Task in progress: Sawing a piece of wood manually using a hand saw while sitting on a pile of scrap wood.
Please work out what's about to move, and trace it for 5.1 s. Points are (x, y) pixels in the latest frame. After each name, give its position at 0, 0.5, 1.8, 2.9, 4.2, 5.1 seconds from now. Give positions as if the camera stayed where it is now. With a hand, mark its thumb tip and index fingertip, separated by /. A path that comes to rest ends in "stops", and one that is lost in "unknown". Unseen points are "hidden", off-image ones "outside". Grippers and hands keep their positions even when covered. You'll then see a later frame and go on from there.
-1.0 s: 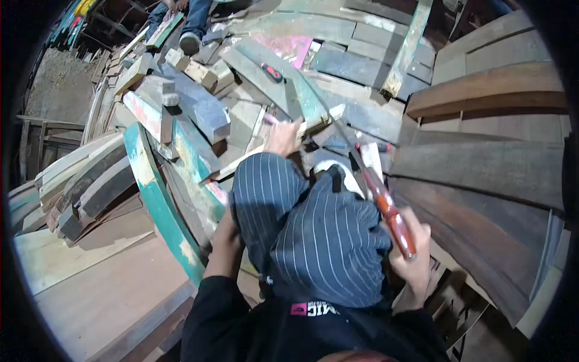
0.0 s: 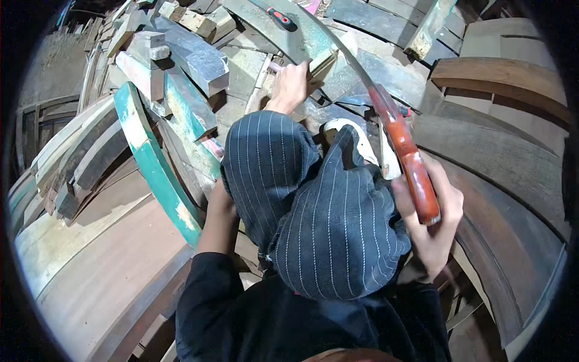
hand saw with red-brown handle: (373, 91) (396, 120) (392, 122) (384, 127) (388, 120) (386, 91)
long pale wood piece: (282, 93) (273, 98) (297, 91) (309, 90) (309, 90) (312, 96)
left hand: (321, 80)/(309, 65) (308, 86)/(321, 66) (325, 82)/(333, 61) (326, 94)/(324, 60) (331, 93)/(324, 68) (324, 90)/(327, 77)
right hand: (395, 182)/(415, 149) (420, 199)/(433, 186) (405, 212)/(415, 200) (398, 199)/(409, 193) (404, 189)/(407, 187) (404, 152)/(414, 155)

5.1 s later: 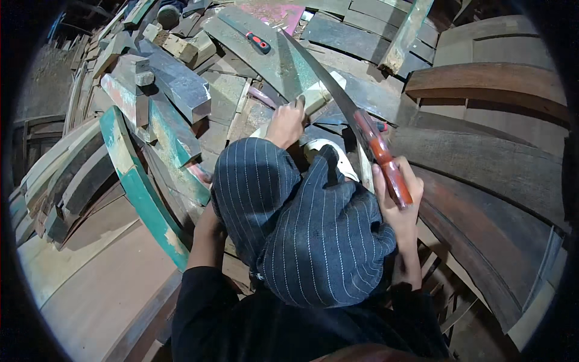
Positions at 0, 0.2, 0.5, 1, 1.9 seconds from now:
hand saw with red-brown handle: (353, 110) (343, 108) (360, 145) (368, 151) (344, 98)
long pale wood piece: (285, 119) (284, 117) (273, 123) (278, 120) (285, 121)
right hand: (374, 166)/(384, 168) (364, 166)/(374, 164) (385, 205)/(394, 204) (386, 216)/(396, 214) (359, 139)/(366, 139)

